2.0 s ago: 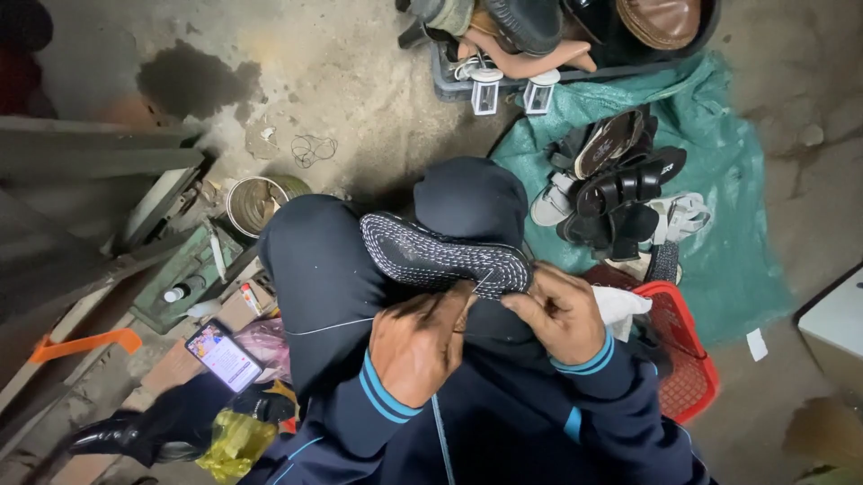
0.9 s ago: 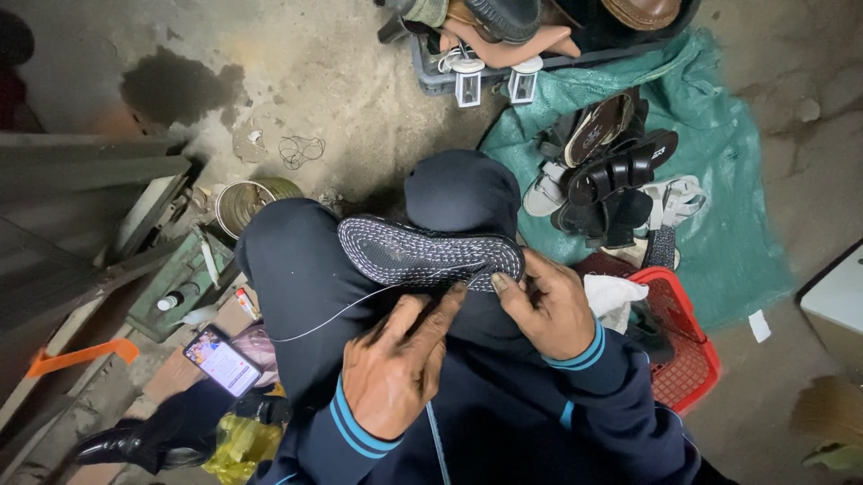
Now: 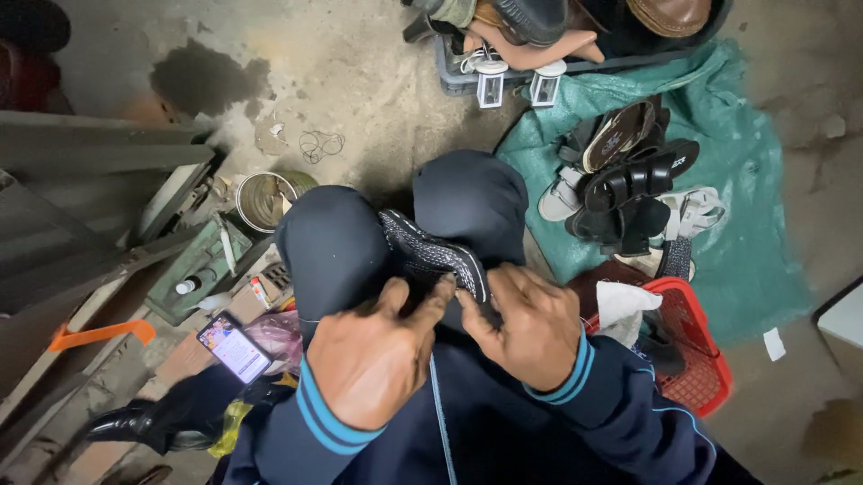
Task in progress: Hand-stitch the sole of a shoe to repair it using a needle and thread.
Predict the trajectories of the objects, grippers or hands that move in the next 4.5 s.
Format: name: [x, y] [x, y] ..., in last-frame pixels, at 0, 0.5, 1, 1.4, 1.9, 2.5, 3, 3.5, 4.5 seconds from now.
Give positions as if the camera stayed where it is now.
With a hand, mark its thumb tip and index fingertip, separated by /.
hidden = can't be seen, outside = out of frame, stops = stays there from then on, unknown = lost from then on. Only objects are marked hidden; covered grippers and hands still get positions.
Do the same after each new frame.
black shoe sole with white stitching: [436, 255] [406, 287] [407, 288] [409, 291] [411, 289] [419, 279] [419, 279] [419, 279] [428, 269]
stitching awl needle: [431, 291] [389, 307] hidden hidden hidden [385, 313] [370, 331] [343, 343] [374, 340]
white thread: [310, 321] [458, 271] [448, 286] [486, 260] [489, 276] [439, 334] [467, 321] [424, 366] [289, 353]
left hand: [428, 323]/[449, 276] [360, 323]/[387, 295] [385, 317]/[387, 305] [385, 316]/[382, 311] [398, 322]/[378, 316] [374, 328]/[353, 346] [386, 330]/[385, 325] [337, 340]/[317, 377] [369, 353]/[344, 387]
right hand: [461, 290]/[496, 301] [500, 261]/[514, 230] [474, 279]/[480, 246] [435, 344]/[435, 341] [430, 323]/[420, 298] [481, 364]/[473, 380] [532, 339]/[524, 322] [585, 302]/[609, 363] [404, 324]/[410, 267]

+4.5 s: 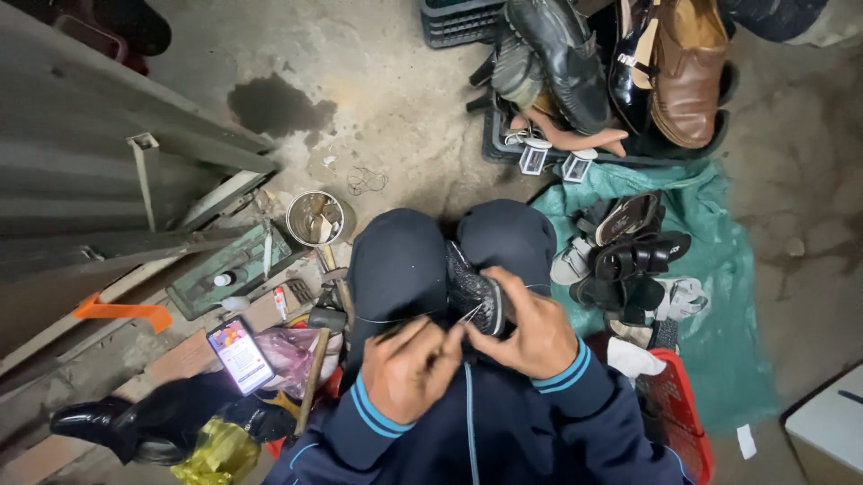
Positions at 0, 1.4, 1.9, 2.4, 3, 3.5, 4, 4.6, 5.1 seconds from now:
black shoe sole with white stitching: [473, 291] [493, 306] [491, 303] [488, 300] [486, 303] [492, 299] [519, 338] [630, 338] [625, 358]
stitching awl needle: [465, 318] [490, 305] [517, 313] [513, 329] [511, 330] [503, 323] [509, 315] [516, 307] [535, 278]
white thread: [384, 319] [395, 306] [414, 299] [416, 296] [412, 297] [409, 296] [399, 331] [395, 316] [418, 289]
left hand: [461, 328]/[429, 358] [508, 332]/[498, 301] [525, 322]/[524, 315] [521, 309]/[528, 301] [523, 311]/[529, 307] [520, 307]/[516, 285] [514, 325]/[511, 351] [520, 335]/[518, 318] [511, 308]/[524, 275]
right hand: [467, 324]/[487, 272] [546, 344]/[539, 299] [573, 303]/[563, 273] [601, 287]/[581, 293] [540, 333]/[565, 332] [550, 320]/[554, 321] [571, 308]/[575, 260] [640, 334]/[593, 332] [661, 348]/[641, 329]

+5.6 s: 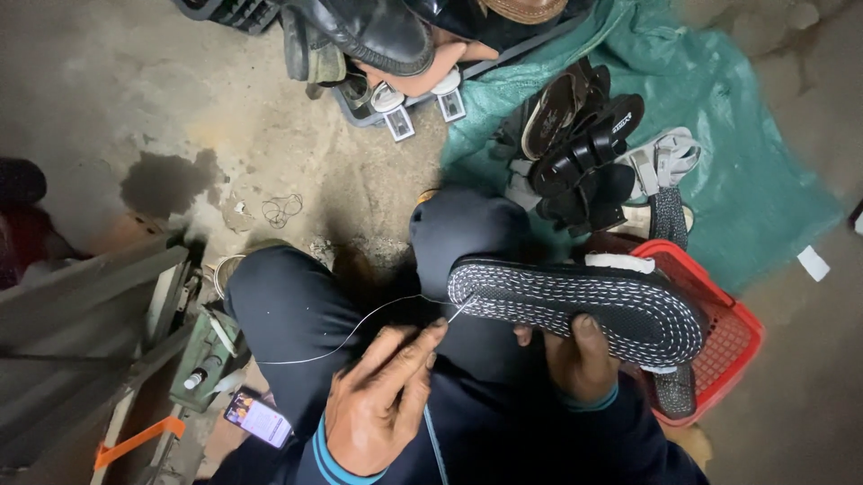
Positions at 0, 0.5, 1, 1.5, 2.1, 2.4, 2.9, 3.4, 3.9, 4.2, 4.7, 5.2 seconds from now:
black shoe sole with white stitching: [577, 306] [571, 305] [550, 354] [472, 386] [452, 420] [416, 418] [403, 453] [387, 411] [384, 366] [419, 346] [392, 360] [413, 356]
stitching awl needle: [458, 311] [448, 309] [441, 311] [439, 310] hidden hidden hidden hidden [293, 334] [319, 317] [356, 313] [354, 337]
white thread: [356, 329] [348, 334] [276, 374] [501, 303] [286, 402] [410, 368] [376, 355] [355, 326] [340, 305] [342, 299] [363, 307] [356, 306]
left hand: [420, 359]/[440, 326] [414, 355]/[434, 318] [393, 360]/[424, 316] [405, 341]/[432, 312] [410, 351]/[423, 338] [359, 352]/[372, 336] [333, 392]/[350, 378] [343, 335]/[343, 333] [322, 340]/[271, 338] [338, 323]/[303, 332] [344, 311]/[339, 302] [346, 328]/[340, 349]
right hand: [569, 317]/[544, 323] [552, 313]/[525, 310] [537, 329]/[545, 316] [460, 402]/[477, 361] [460, 343]/[467, 327] [469, 405]/[456, 407] [382, 372]/[359, 357] [388, 335]/[328, 321] [397, 299]/[336, 282] [443, 350]/[420, 328] [381, 339]/[369, 276] [411, 336]/[399, 275]

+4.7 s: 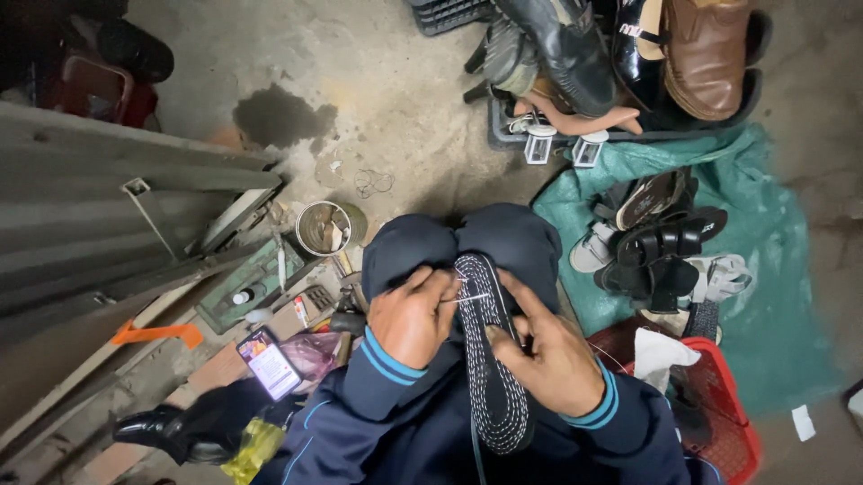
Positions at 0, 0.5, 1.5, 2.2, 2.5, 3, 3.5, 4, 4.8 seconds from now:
black shoe sole with white stitching: [492, 354] [517, 357] [501, 334] [465, 296] [463, 298] [472, 305] [508, 296] [522, 301] [551, 337]
stitching awl needle: [465, 299] [476, 317] [177, 323] [290, 331] [345, 335] [446, 342] [477, 364] [494, 357] [529, 293]
white thread: [472, 296] [487, 291] [340, 288] [399, 254] [524, 256] [380, 285] [393, 283] [409, 284] [442, 263]
left hand: [455, 294]/[453, 283] [475, 306]/[453, 324] [188, 317]/[190, 345] [365, 290]/[356, 263] [442, 275]/[436, 221] [461, 314]/[468, 291] [493, 332]/[504, 306] [503, 329]/[515, 306] [496, 332]/[518, 296]
right hand: [490, 330]/[495, 270] [524, 338]/[528, 280] [501, 315]/[508, 257] [487, 319]/[489, 291] [587, 270]/[601, 245] [557, 271]/[560, 309] [517, 328]/[547, 326] [511, 341]/[526, 324] [559, 309]/[546, 296]

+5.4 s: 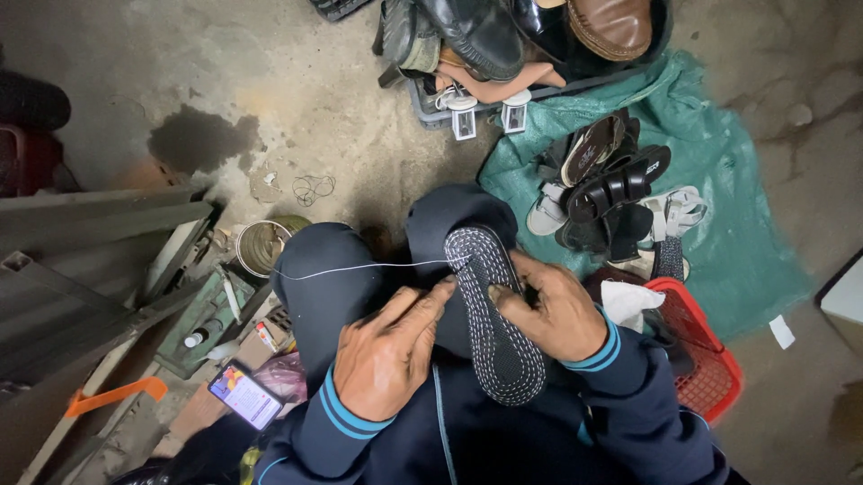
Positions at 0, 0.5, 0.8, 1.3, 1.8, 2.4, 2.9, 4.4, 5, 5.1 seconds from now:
black shoe sole with white stitching: [494, 315] [482, 318] [484, 319] [465, 334] [469, 332] [477, 337] [476, 336] [485, 318] [474, 332] [461, 335]
stitching awl needle: [458, 271] [446, 273] [448, 271] [451, 268] [454, 265] [406, 279] [370, 289] [441, 309] [421, 294] [396, 296]
white thread: [367, 265] [359, 264] [305, 280] [328, 277] [333, 276] [321, 279] [404, 275] [352, 277] [308, 288] [301, 289]
left hand: [432, 317]/[450, 278] [415, 314]/[443, 274] [422, 289]/[457, 273] [419, 286]/[438, 278] [425, 281]/[438, 277] [448, 286]/[434, 284] [401, 305]/[346, 303] [448, 286]/[425, 314] [426, 298]/[433, 296] [393, 307]/[397, 315]
right hand: [495, 289]/[506, 294] [478, 303]/[504, 300] [466, 299]/[493, 300] [495, 260]/[494, 230] [505, 271]/[483, 262] [501, 288]/[450, 259] [492, 291]/[450, 261] [488, 334]/[498, 271] [481, 330]/[473, 267] [467, 333]/[457, 273]

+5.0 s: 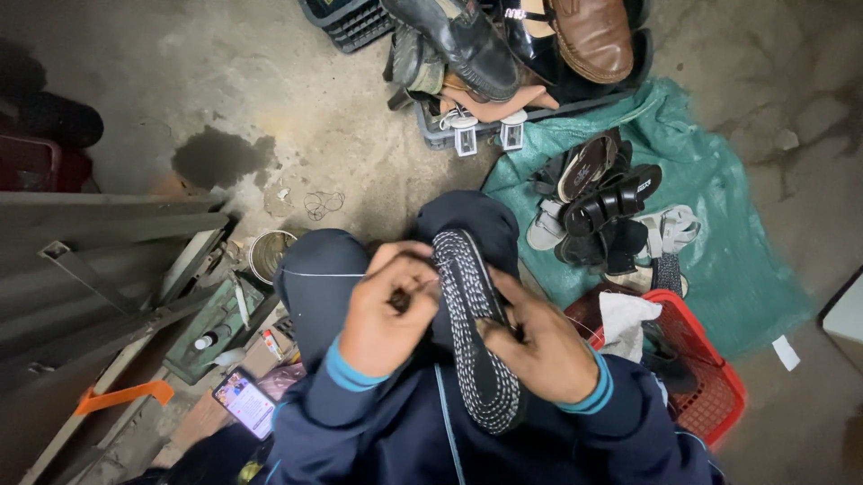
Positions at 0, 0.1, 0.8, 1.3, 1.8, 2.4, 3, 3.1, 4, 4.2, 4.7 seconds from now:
black shoe sole with white stitching: [476, 330] [463, 334] [410, 348] [410, 348] [403, 341] [442, 304] [497, 275] [498, 275] [509, 276] [509, 277] [498, 345]
stitching awl needle: [426, 287] [403, 287] [196, 387] [359, 302] [368, 303] [380, 303] [350, 283] [358, 287] [410, 285] stops
white thread: [324, 275] [318, 275] [318, 316] [386, 307] [287, 296] [283, 296] [359, 283] [365, 292] [329, 293] [329, 294] [266, 315]
left hand: [430, 291]/[437, 288] [400, 297]/[403, 305] [191, 386]/[182, 416] [353, 302]/[346, 281] [361, 300]/[359, 296] [379, 279]/[375, 273] [335, 311]/[344, 288] [339, 319]/[350, 293] [388, 322]/[398, 293] [388, 322]/[398, 293] [359, 322]/[400, 290]
right hand: [481, 322]/[474, 264] [469, 326]/[460, 271] [488, 270]/[487, 274] [412, 352]/[412, 302] [436, 355]/[426, 338] [511, 382]/[486, 305] [478, 286]/[472, 328] [484, 284]/[475, 327] [498, 288]/[496, 317] [494, 289]/[493, 329] [463, 351]/[493, 342]

